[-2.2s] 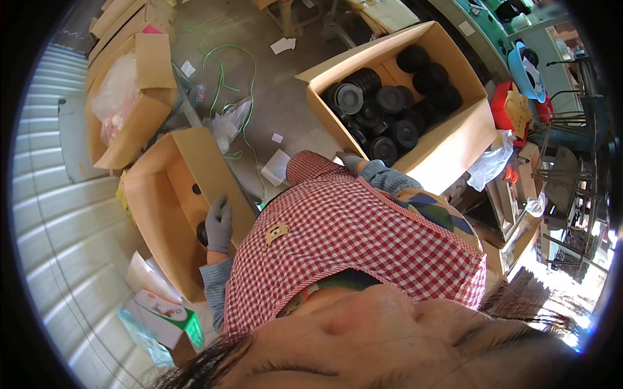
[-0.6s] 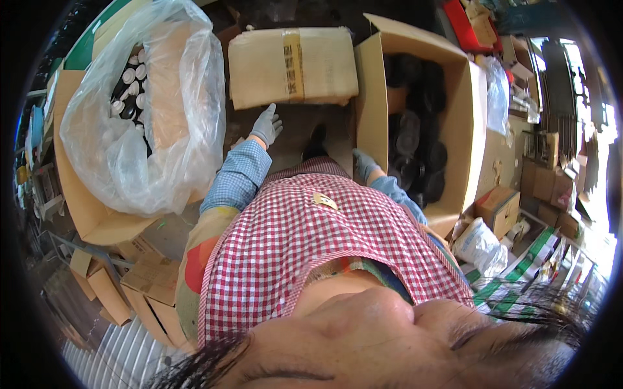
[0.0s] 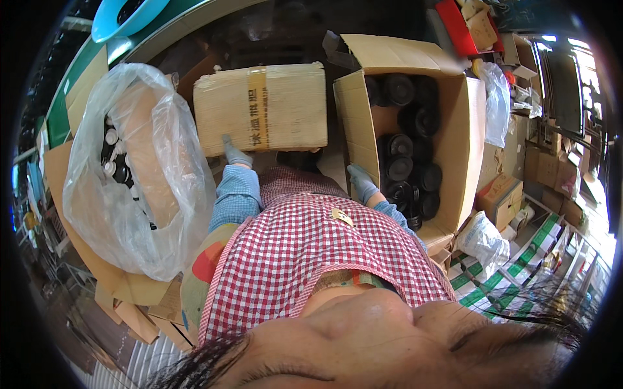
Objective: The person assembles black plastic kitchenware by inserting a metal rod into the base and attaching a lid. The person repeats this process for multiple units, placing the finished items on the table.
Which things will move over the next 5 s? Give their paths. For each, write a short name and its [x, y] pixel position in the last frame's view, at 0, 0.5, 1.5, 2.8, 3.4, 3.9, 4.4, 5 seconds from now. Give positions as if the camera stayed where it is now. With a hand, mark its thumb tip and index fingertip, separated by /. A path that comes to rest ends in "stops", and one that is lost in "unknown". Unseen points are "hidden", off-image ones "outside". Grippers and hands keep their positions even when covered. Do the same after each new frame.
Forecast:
cardboard-topped stool: [260, 108] [256, 109] [232, 107] hidden [144, 49] hidden hidden hidden
cardboard box of black caps: [409, 146] [414, 144] [420, 144] [438, 90] [402, 53] [451, 88] stops
left hand: [221, 135]/[234, 127] [266, 154]/[266, 161] [245, 113]/[237, 94] [210, 68]/[206, 46] [201, 90]/[205, 73] [203, 87]/[205, 71] [200, 79]/[206, 62] outside
right hand: [346, 165]/[346, 163] [348, 164]/[346, 152] [370, 144]/[362, 127] [364, 84]/[373, 60] [336, 168]/[356, 157] [354, 144]/[366, 140] outside unknown

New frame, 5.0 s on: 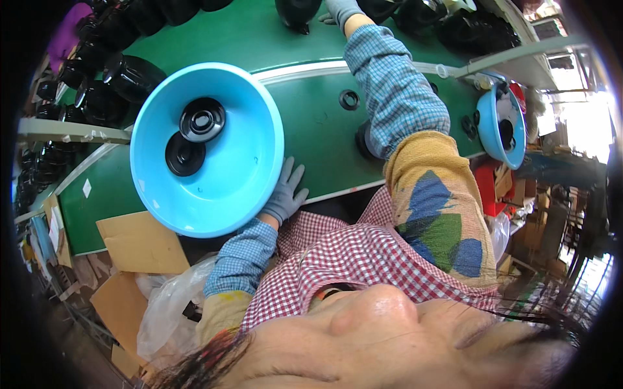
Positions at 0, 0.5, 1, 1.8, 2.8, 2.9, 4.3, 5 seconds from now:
black thermos jug: [298, 13] [297, 10] [388, 191] [341, 236] [351, 252] [355, 251] [367, 250] [398, 280]
round black base cap: hidden hidden hidden hidden hidden hidden [467, 265] [419, 263]
left hand: [305, 193]/[300, 167] [301, 191]/[296, 165] [334, 239]/[308, 181] [320, 267]/[321, 238] [347, 267]/[357, 246] [351, 269]/[362, 248] [382, 265]/[378, 247] [404, 261]/[411, 239]
right hand: outside [323, 4]/outside [444, 193]/[427, 162] [357, 227]/[346, 213] [355, 247]/[340, 226] [355, 246]/[341, 222] [464, 261]/[466, 258] [433, 269]/[430, 252]

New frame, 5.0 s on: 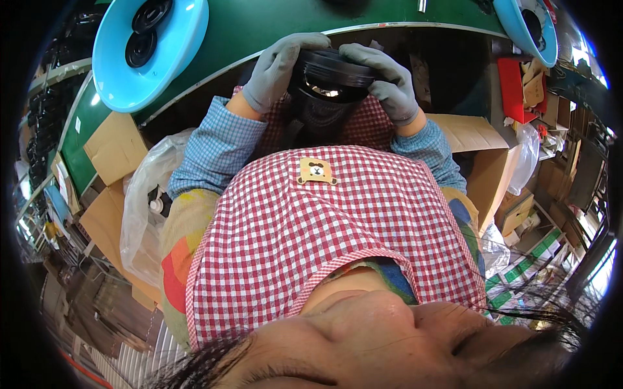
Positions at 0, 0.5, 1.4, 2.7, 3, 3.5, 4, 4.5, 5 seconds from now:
black thermos jug: [325, 103] [324, 112] [328, 111] [330, 115] [331, 111] [335, 104] [271, 75] [274, 75] [292, 63]
round black base cap: [337, 67] [334, 77] [336, 75] [335, 81] [334, 81] [331, 80] [221, 49] [250, 35] [284, 22]
left hand: [290, 46]/[321, 40] [312, 48]/[332, 56] [317, 61]/[328, 52] [337, 53]/[345, 42] [363, 43]/[360, 34] [361, 48]/[362, 38] [223, 66]/[229, 46] [220, 80]/[229, 63] [268, 70]/[267, 29]
right hand: [373, 88]/[352, 55] [360, 76]/[344, 68] [363, 59]/[339, 41] [345, 104]/[318, 47] [309, 115]/[270, 71] [321, 67]/[300, 30] [368, 67]/[366, 33] [337, 67]/[326, 29] [334, 40]/outside

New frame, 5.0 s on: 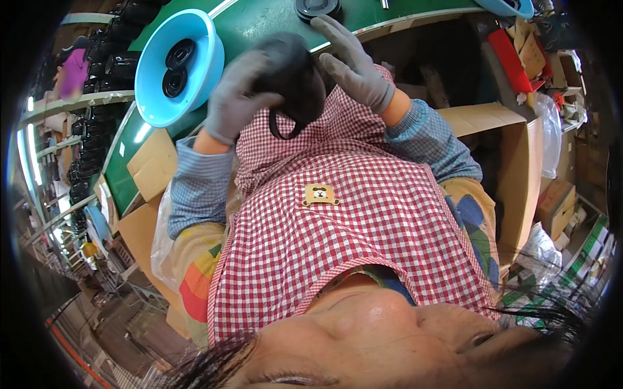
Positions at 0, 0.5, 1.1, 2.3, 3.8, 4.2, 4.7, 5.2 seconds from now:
black thermos jug: [294, 89] [313, 143] hidden hidden [334, 156] [329, 145] [327, 150] [358, 137]
round black base cap: [280, 56] hidden hidden hidden [332, 122] [332, 113] [341, 117] [373, 93]
left hand: [275, 98]/[267, 64] [340, 78]/[343, 73] [373, 109]/[374, 101] [372, 116]/[373, 112] [338, 72]/[342, 73] [300, 146]/[295, 137] [246, 196]/[244, 190] [214, 235]/[202, 236]
right hand: [320, 63]/[316, 24] [303, 140]/[271, 99] [307, 157]/[276, 128] [317, 168]/[285, 147] [340, 94]/[320, 69] [359, 105]/[338, 79] [334, 121]/[314, 90] [371, 121]/[352, 68]

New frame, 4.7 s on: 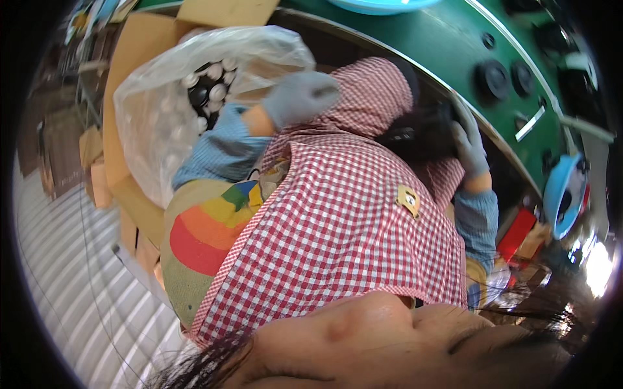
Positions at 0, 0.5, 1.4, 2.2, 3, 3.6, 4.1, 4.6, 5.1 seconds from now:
black thermos jug: [419, 134] [439, 147] [468, 99] [477, 117] [501, 133] [502, 132] [509, 90] hidden outside
round black base cap: [452, 128] [480, 139] [509, 126] [511, 151] [527, 178] hidden hidden hidden hidden
black and white stopper lid: hidden [196, 94] [427, 54] [437, 71] [464, 74] [463, 49] [461, 33] hidden hidden
left hand: [329, 98]/[325, 90] [214, 99]/[200, 91] [433, 98]/[434, 24] [457, 53]/[447, 45] [483, 68]/[483, 38] [474, 104]/[508, 90] [474, 27]/[476, 16] unknown
right hand: [449, 127]/[452, 94] [469, 153]/[477, 110] [513, 140]/[493, 102] [507, 161]/[509, 123] [512, 183]/[521, 148] [507, 158]/[511, 128] [536, 157]/[543, 111] [530, 2]/[546, 4] unknown

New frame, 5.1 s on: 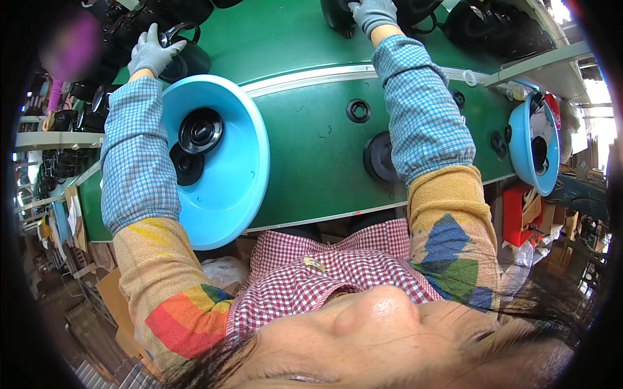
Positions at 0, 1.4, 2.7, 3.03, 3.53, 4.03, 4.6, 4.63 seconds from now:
black thermos jug: [340, 15] [351, 279] [370, 294] [369, 288] [366, 290] [355, 304] [359, 307] [360, 310]
round black base cap: [383, 157] [387, 149] [398, 241] [401, 245] [388, 273] [369, 293] stops
left hand: [175, 41]/[152, 25] [351, 285]/[351, 267] [372, 272]/[367, 252] [362, 281]/[367, 258] [335, 236]/[345, 216] [356, 264]/[367, 264] [359, 292]/[374, 265] [362, 299]/[379, 267]
right hand: [348, 8]/outside [373, 163]/[381, 136] [415, 249]/[412, 227] [417, 252]/[414, 230] [407, 275]/[402, 254] [392, 286]/[376, 273] [398, 264]/[379, 247] [403, 259]/[383, 237]

